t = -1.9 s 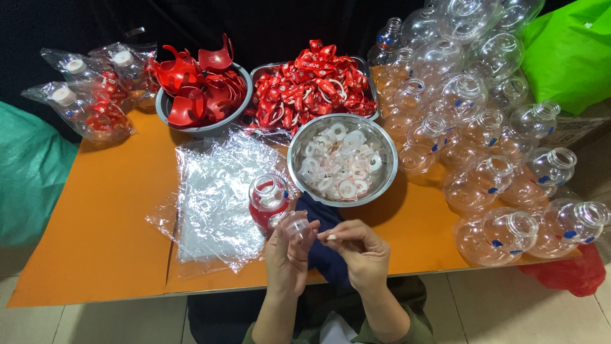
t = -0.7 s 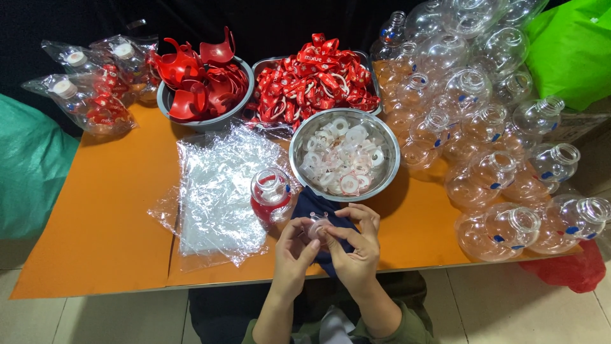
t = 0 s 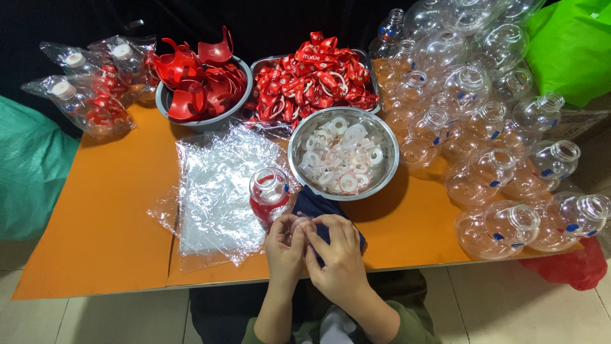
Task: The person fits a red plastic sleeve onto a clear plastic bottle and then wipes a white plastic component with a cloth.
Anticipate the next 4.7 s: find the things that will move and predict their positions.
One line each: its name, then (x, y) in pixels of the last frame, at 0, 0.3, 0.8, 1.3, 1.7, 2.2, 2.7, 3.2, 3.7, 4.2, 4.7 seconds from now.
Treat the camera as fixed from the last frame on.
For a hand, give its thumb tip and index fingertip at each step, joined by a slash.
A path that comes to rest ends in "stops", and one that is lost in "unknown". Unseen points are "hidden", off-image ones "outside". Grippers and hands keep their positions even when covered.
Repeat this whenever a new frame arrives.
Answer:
clear plastic bottle cap: (302, 226) (307, 224) (313, 227) (311, 225) (314, 226) (318, 226) (320, 223) (317, 222) (321, 222) (320, 227) (317, 229)
left hand: (304, 225)/(302, 221) (305, 223)/(304, 217) (314, 226)/(314, 223) (313, 225)/(312, 219) (316, 227)/(313, 217) (320, 230)/(317, 215) (320, 229)/(316, 207) (318, 228)/(315, 206) (321, 226)/(319, 223) (320, 229)/(315, 228) (317, 230)/(312, 234)
right hand: (308, 244)/(304, 225) (314, 231)/(320, 203) (318, 227)/(315, 216) (316, 227)/(312, 212) (316, 230)/(318, 217) (319, 229)/(321, 216) (320, 227)/(324, 213) (318, 228)/(321, 214) (325, 224)/(325, 203) (322, 229)/(322, 209) (318, 230)/(316, 211)

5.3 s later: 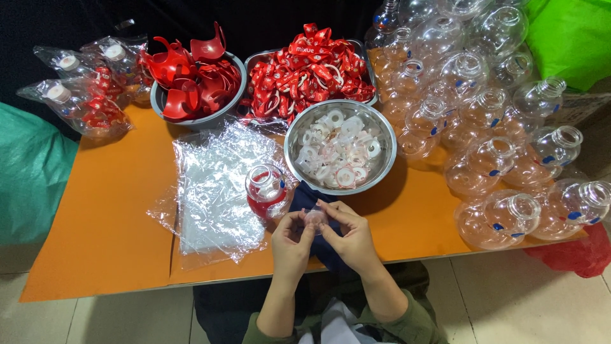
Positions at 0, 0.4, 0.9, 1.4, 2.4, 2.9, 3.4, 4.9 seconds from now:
clear plastic bottle cap: (315, 220) (317, 218) (316, 222) (314, 221) (316, 219) (315, 221) (314, 218) (273, 182)
left hand: (314, 222)/(311, 220) (315, 224)/(311, 219) (313, 221)/(311, 210) (312, 225)/(308, 208) (318, 222)/(308, 201) (317, 226)/(309, 205) (314, 226)/(303, 203) (299, 185)/(271, 169)
right hand: (316, 227)/(316, 200) (318, 223)/(319, 199) (317, 224)/(317, 202) (315, 225)/(316, 204) (319, 220)/(317, 201) (318, 224)/(318, 204) (316, 223)/(314, 202) (279, 186)/(260, 176)

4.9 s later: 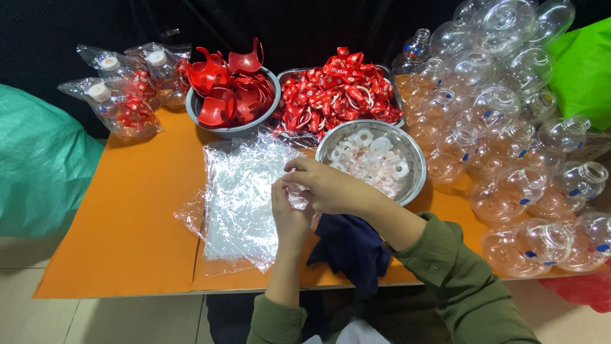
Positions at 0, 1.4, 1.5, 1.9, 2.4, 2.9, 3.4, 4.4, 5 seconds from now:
clear plastic bottle cap: (297, 189) (301, 187) (301, 188) (302, 190) (303, 187) (332, 187) (340, 226) (330, 234) (354, 213)
left hand: (318, 195)/(292, 178) (323, 196)/(299, 179) (322, 198)/(297, 180) (324, 197)/(298, 180) (324, 201)/(298, 181) (323, 202)/(276, 173) (336, 231)/(331, 210) (334, 232)/(328, 212) (349, 219)/(343, 193)
right hand: (302, 194)/(285, 183) (297, 204)/(295, 177) (293, 205)/(300, 175) (299, 201)/(290, 175) (290, 196)/(302, 174) (319, 201)/(322, 169) (336, 246)/(332, 225) (343, 235)/(344, 227) (380, 204)/(380, 196)

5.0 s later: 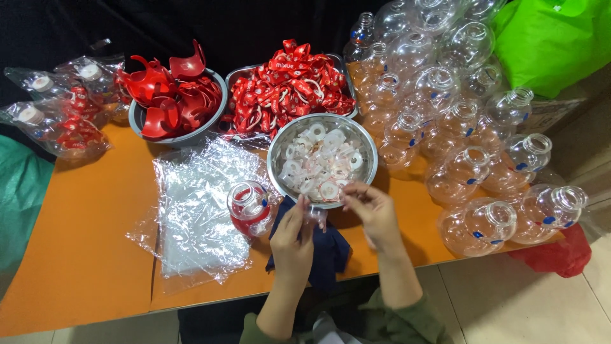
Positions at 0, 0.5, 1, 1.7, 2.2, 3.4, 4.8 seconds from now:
clear cap with white ring: hidden hidden hidden (300, 215) (280, 229) (299, 229) (272, 255)
navy blue cloth: (320, 244) (320, 244) (320, 244) (320, 244) (313, 234) (308, 227) (313, 240)
left hand: (311, 220)/(299, 196) (308, 184)/(301, 161) (313, 181)/(306, 154) (313, 225)/(292, 192) (296, 242)/(272, 214) (304, 242)/(299, 213) (254, 246)/(273, 240)
right hand: (343, 200)/(343, 192) (345, 173)/(347, 167) (342, 162)/(339, 158) (321, 219)/(321, 201) (323, 238)/(320, 233) (307, 236)/(306, 209) (291, 261)/(279, 234)

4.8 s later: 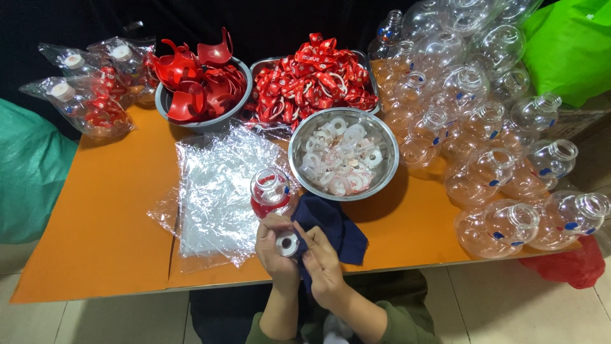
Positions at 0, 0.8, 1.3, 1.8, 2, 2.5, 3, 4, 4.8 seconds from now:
clear cap with white ring: (287, 244) (306, 243) (307, 231) (312, 239) (295, 233) (289, 229) (297, 228) (302, 221) (299, 222)
left hand: (271, 234)/(289, 230) (279, 236)/(294, 234) (307, 226)/(307, 213) (309, 232)/(316, 227) (285, 224)/(294, 224) (267, 216)/(290, 210) (283, 230)/(292, 211) (305, 232)/(297, 200) (315, 234)/(292, 211)
right hand: (306, 251)/(295, 225) (322, 235)/(304, 224) (318, 236)/(314, 237) (319, 228)/(304, 221) (306, 235)/(294, 247) (297, 237)/(296, 233) (302, 247)/(297, 228) (305, 232)/(305, 234) (345, 219)/(341, 208)

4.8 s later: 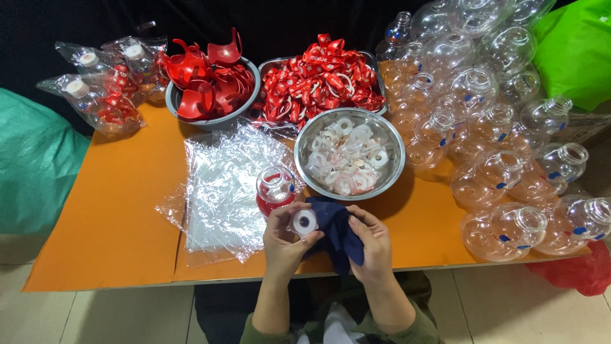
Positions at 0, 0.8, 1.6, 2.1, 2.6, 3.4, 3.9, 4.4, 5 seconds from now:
clear cap with white ring: (305, 222) (294, 227) (292, 226) (276, 218) (279, 225) (298, 231) (306, 234) (300, 231) (293, 229)
small white plug: hidden hidden hidden hidden hidden (325, 239) (307, 233) hidden hidden
left hand: (321, 234)/(298, 210) (282, 230)/(298, 214) (273, 221)/(302, 219) (269, 225)/(269, 209) (267, 221)/(278, 206) (277, 221)/(307, 212) (283, 220)/(317, 217) (273, 215)/(312, 215) (265, 215)/(301, 213)
right hand: (351, 219)/(347, 209) (304, 247)/(297, 227) (306, 253)/(290, 238) (312, 231)/(310, 211) (327, 227)/(331, 222) (322, 241)/(324, 237) (313, 237)/(308, 229) (309, 227)/(302, 224) (296, 228)/(292, 225)

